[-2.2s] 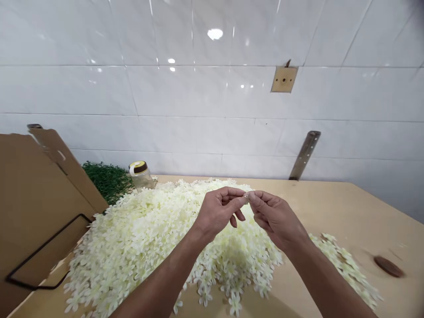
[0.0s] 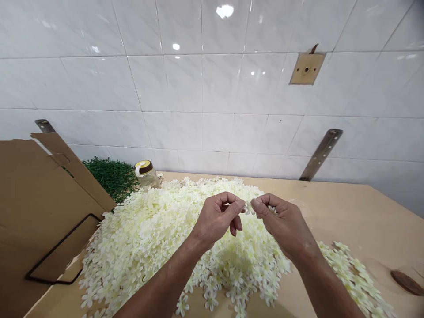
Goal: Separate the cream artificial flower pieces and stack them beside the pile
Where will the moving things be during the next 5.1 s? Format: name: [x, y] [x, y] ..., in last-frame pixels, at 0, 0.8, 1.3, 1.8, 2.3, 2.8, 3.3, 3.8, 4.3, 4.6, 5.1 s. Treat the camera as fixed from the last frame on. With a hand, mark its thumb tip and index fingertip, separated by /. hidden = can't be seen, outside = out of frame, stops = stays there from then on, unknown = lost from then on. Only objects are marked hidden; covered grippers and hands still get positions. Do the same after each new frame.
small cream artificial flower piece: [248, 208] [237, 202] [245, 205] [251, 208] [250, 209] [249, 207] [252, 205] [251, 205] [258, 198] [253, 204] hidden
left hand: [246, 202]/[244, 211] [230, 205]/[239, 201] [227, 201]/[231, 199] [237, 204]/[238, 206] [249, 208]/[248, 207] [248, 205]/[242, 204] [251, 210]/[246, 207] [252, 211]/[246, 212] [251, 211]/[246, 208] [235, 199]/[232, 195] [240, 203]/[234, 196]
right hand: [254, 201]/[259, 214] [266, 194]/[264, 206] [279, 192]/[275, 198] [253, 202]/[246, 200] [251, 205]/[251, 206] [250, 215]/[243, 199] [253, 211]/[246, 205] [249, 206]/[243, 210] [258, 200]/[253, 203] [251, 208]/[246, 201] [246, 209]/[236, 214]

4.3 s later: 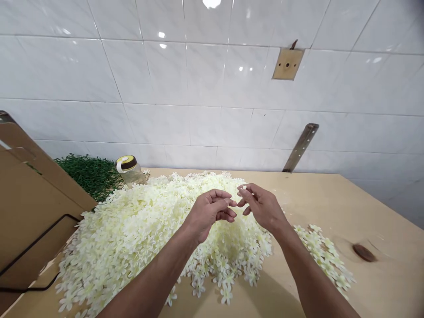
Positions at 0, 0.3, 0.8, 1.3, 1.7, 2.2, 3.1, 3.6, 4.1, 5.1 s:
small cream artificial flower piece: [242, 188] [237, 195] hidden hidden hidden hidden hidden [265, 184] [262, 188] [255, 195]
left hand: [234, 201]/[230, 199] [219, 190]/[217, 186] [222, 192]/[217, 187] [222, 192]/[218, 188] [224, 194]/[220, 190] [229, 201]/[225, 196] [218, 198]/[220, 199] [226, 204]/[227, 206] [231, 206]/[230, 208] [221, 203]/[223, 209]
right hand: [242, 191]/[238, 194] [235, 198]/[231, 192] [231, 200]/[221, 205] [243, 196]/[239, 206] [224, 203]/[223, 222] [236, 198]/[232, 207] [249, 189]/[247, 204] [259, 183]/[253, 183] [220, 209]/[218, 227] [256, 189]/[251, 194]

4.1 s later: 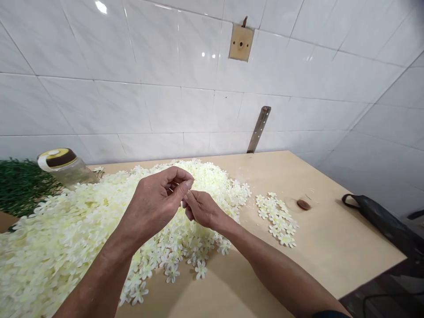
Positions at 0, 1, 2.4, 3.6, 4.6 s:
small cream artificial flower piece: [223, 163] [217, 171] [202, 194] [194, 182] [201, 181]
left hand: [192, 184]/[192, 186] [179, 181]/[183, 187] [202, 182]/[204, 184] [191, 179]/[194, 182] [199, 181]/[196, 186]
right hand: [185, 192]/[186, 211] [217, 164]/[214, 171] [202, 174]/[204, 198] [204, 177]/[206, 186] [203, 180]/[208, 186]

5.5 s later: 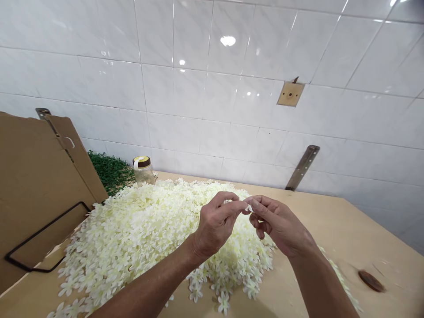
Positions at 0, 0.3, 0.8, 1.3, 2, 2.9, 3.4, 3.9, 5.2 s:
small cream artificial flower piece: [248, 208] [246, 203] [218, 205] [225, 204] [230, 200] [222, 200] [227, 199] [233, 206] [235, 211]
left hand: [238, 209]/[247, 208] [237, 196]/[237, 199] [215, 193]/[225, 198] [227, 200]/[228, 199] [231, 194]/[232, 197] [225, 191]/[230, 195] [228, 193]/[230, 199] [232, 201]/[234, 205] [238, 220]/[247, 213]
right hand: [252, 200]/[247, 208] [253, 202]/[251, 201] [244, 207]/[246, 211] [279, 203]/[279, 209] [275, 217]/[278, 215] [277, 223]/[283, 227] [279, 215]/[285, 222] [275, 193]/[275, 195] [237, 211]/[236, 213]

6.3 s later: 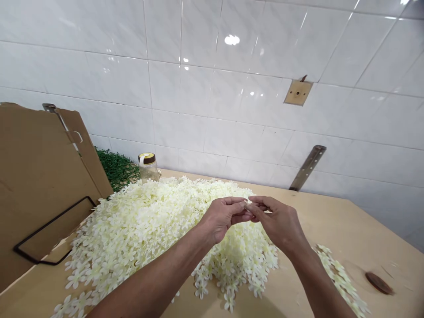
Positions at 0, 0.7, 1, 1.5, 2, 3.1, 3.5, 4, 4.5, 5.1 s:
small cream artificial flower piece: [247, 204] [248, 206] [249, 205] [247, 204] [245, 201] [237, 198] [242, 205] [246, 208] [255, 198] [240, 203]
left hand: [251, 204]/[250, 203] [249, 205]/[245, 203] [246, 208]/[246, 202] [245, 203]/[244, 202] [242, 205]/[239, 198] [237, 199]/[235, 194] [243, 204]/[242, 203] [247, 203]/[245, 204] [237, 199]/[236, 196] [242, 205]/[241, 201]
right hand: [250, 205]/[248, 202] [252, 201]/[250, 206] [254, 199]/[252, 204] [252, 199]/[253, 211] [256, 196]/[255, 202] [252, 201]/[250, 199] [245, 206]/[243, 204] [250, 202]/[248, 207] [259, 194]/[254, 202] [245, 206]/[242, 203]

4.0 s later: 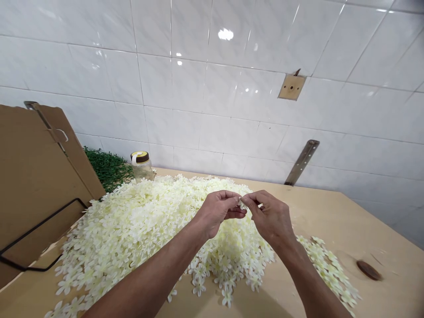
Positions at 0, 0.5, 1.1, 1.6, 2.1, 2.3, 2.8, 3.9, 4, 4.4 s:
small cream artificial flower piece: [242, 204] [250, 193] [236, 199] [240, 203] [243, 200] [244, 195] [237, 193] [243, 198] [244, 197] [248, 194]
left hand: [242, 199]/[241, 200] [233, 195]/[231, 193] [237, 201]/[236, 198] [241, 199]/[241, 200] [243, 201]/[240, 198] [238, 198]/[236, 193] [235, 196]/[233, 191] [244, 198]/[241, 196] [242, 199]/[240, 194] [234, 195]/[233, 190]
right hand: [245, 198]/[244, 203] [254, 190]/[250, 198] [240, 202]/[238, 199] [242, 198]/[241, 202] [246, 195]/[246, 207] [250, 190]/[247, 203] [244, 196]/[243, 194] [247, 193]/[245, 201] [249, 192]/[247, 200] [253, 189]/[248, 197]

